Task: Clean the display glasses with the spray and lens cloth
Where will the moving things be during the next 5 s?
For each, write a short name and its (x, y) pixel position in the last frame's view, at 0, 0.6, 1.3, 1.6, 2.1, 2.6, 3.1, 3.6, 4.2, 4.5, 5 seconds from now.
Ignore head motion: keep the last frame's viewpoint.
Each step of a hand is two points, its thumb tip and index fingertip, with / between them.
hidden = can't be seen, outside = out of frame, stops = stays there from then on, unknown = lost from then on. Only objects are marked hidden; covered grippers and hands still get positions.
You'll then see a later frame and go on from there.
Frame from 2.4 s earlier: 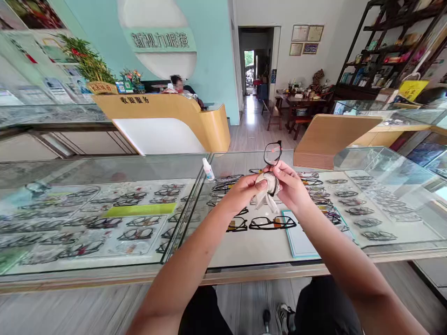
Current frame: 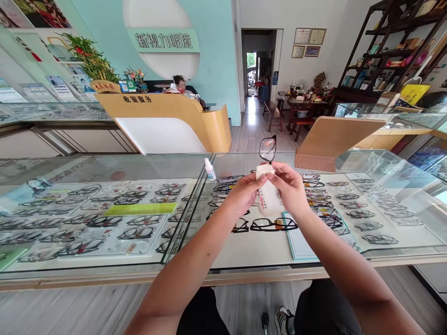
black-framed glasses: (267, 164) (267, 165) (270, 168) (273, 167) (269, 169) (267, 173) (262, 178) stops
beige lens cloth: (267, 188) (267, 189) (264, 192) (264, 186) (258, 191) (250, 184) (249, 184) (248, 182) (253, 182) stops
left hand: (269, 175)/(271, 179) (271, 178)/(272, 181) (274, 178)/(268, 188) (276, 181)/(274, 180) (263, 170)/(269, 174) (246, 159)/(256, 165) (246, 158)/(255, 165) (250, 161)/(260, 165) (262, 176)/(259, 167) (264, 175)/(263, 171) (265, 176)/(263, 171)
right hand: (268, 175)/(269, 166) (269, 177)/(270, 166) (272, 170)/(271, 172) (275, 168)/(273, 173) (270, 172)/(266, 175) (268, 174)/(267, 179) (259, 182)/(260, 184) (258, 183)/(257, 186) (263, 179)/(262, 184) (263, 179)/(261, 183) (263, 179)/(258, 184)

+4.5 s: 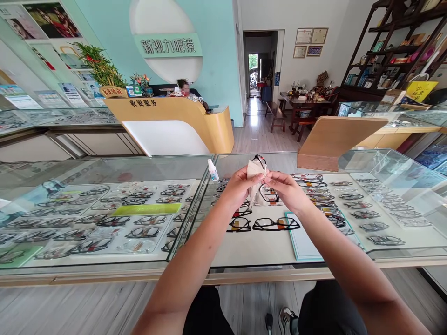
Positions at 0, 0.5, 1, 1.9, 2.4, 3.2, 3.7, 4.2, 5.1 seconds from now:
beige lens cloth: (255, 179) (254, 178) (255, 179) (256, 183) (257, 181) (256, 181) (253, 186) (250, 183) (241, 178)
left hand: (265, 175)/(264, 171) (266, 176)/(264, 171) (266, 175)/(264, 173) (261, 177)/(265, 168) (265, 178)/(263, 171) (259, 172)/(263, 172) (261, 170)/(257, 176) (239, 160)/(247, 168) (241, 162)/(240, 180)
right hand: (264, 179)/(262, 183) (264, 179)/(260, 183) (264, 179)/(260, 183) (267, 179)/(267, 185) (265, 179)/(266, 187) (267, 179)/(269, 188) (262, 183)/(259, 191) (269, 173)/(266, 180) (276, 169)/(275, 180)

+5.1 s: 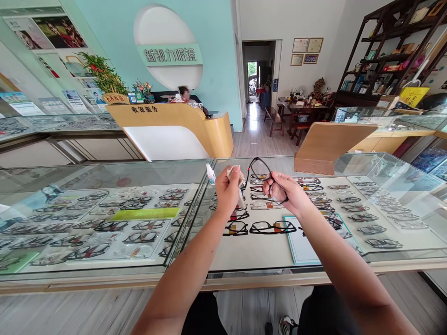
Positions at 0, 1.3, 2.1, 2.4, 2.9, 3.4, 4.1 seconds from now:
black-framed glasses: (267, 181) (272, 130) (257, 111) (256, 110) (254, 112) (253, 113) (253, 108)
beige lens cloth: (238, 182) (232, 148) (214, 139) (213, 136) (213, 135) (215, 138) (217, 139)
left hand: (238, 166)/(237, 183) (264, 143)/(231, 107) (245, 129)/(212, 96) (245, 128)/(215, 93) (247, 134)/(210, 99) (250, 135)/(207, 94) (245, 127)/(201, 88)
right hand: (272, 173)/(271, 184) (304, 127)/(298, 116) (283, 133)/(305, 97) (284, 131)/(302, 92) (281, 131)/(298, 97) (279, 130)/(291, 95) (281, 129)/(295, 92)

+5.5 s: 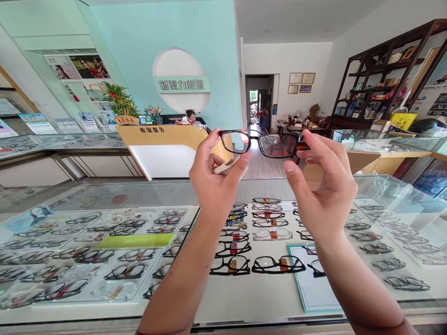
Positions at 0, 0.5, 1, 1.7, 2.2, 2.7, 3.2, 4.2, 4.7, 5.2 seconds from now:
black-framed glasses: (258, 142) (259, 144) (266, 151) (267, 152) (261, 145) (265, 150) (261, 146) (268, 152) (267, 149) (270, 152)
beige lens cloth: (225, 167) (225, 167) (236, 179) (238, 182) (227, 169) (235, 177) (230, 170) (237, 179) (235, 172) (240, 173)
left hand: (247, 156)/(221, 129) (246, 156)/(221, 131) (262, 167)/(222, 142) (265, 168)/(225, 136) (250, 155)/(222, 132) (259, 165)/(223, 140) (254, 160)/(221, 134) (265, 169)/(222, 141) (258, 165)/(226, 139) (264, 168)/(230, 139)

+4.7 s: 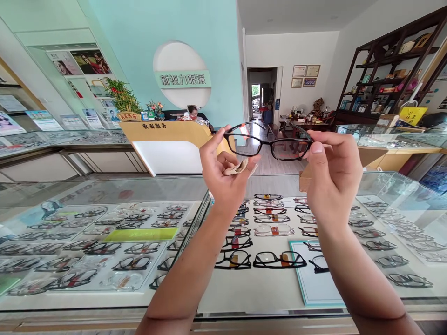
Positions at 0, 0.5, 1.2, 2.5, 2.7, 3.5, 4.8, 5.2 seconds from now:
black-framed glasses: (269, 143) (272, 147) (277, 151) (276, 155) (277, 151) (276, 216) (275, 243) (275, 242)
beige lens cloth: (236, 167) (241, 168) (241, 176) (247, 208) (247, 208) (228, 186) hidden hidden
left hand: (260, 160)/(226, 132) (266, 163)/(231, 133) (273, 166)/(234, 141) (263, 151)/(271, 160) (267, 153)/(274, 164) (229, 126)/(231, 148) unknown
right hand: (317, 146)/(311, 137) (320, 144)/(307, 144) (325, 140)/(312, 145) (273, 171)/(269, 155) (275, 170)/(272, 154) (279, 224)/(283, 223) (280, 240)/(282, 248) (277, 241)/(281, 247)

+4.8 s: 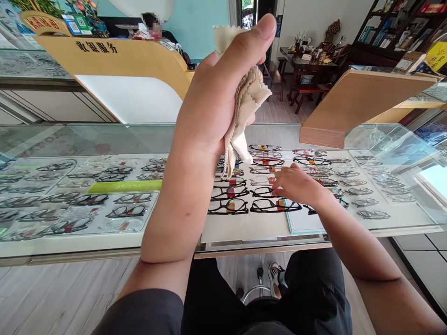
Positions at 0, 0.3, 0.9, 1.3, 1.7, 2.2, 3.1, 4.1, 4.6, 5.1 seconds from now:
beige lens cloth: hidden hidden hidden (246, 108) (248, 134) (243, 176) (247, 172) (246, 172) (240, 178) (230, 178)
clear pink-framed glasses: (264, 181) (264, 181) (264, 181) (269, 172) (291, 137) (275, 147) (270, 153) (273, 151) (269, 154) (266, 156)
right hand: (275, 190)/(276, 197) (272, 191)/(274, 195) (274, 177)/(273, 179) (276, 175)/(273, 177) (292, 142)/(289, 142) (283, 152)/(279, 149) (278, 151)/(274, 155) (278, 154)/(279, 155) (280, 155)/(279, 158) (278, 161)/(278, 164)

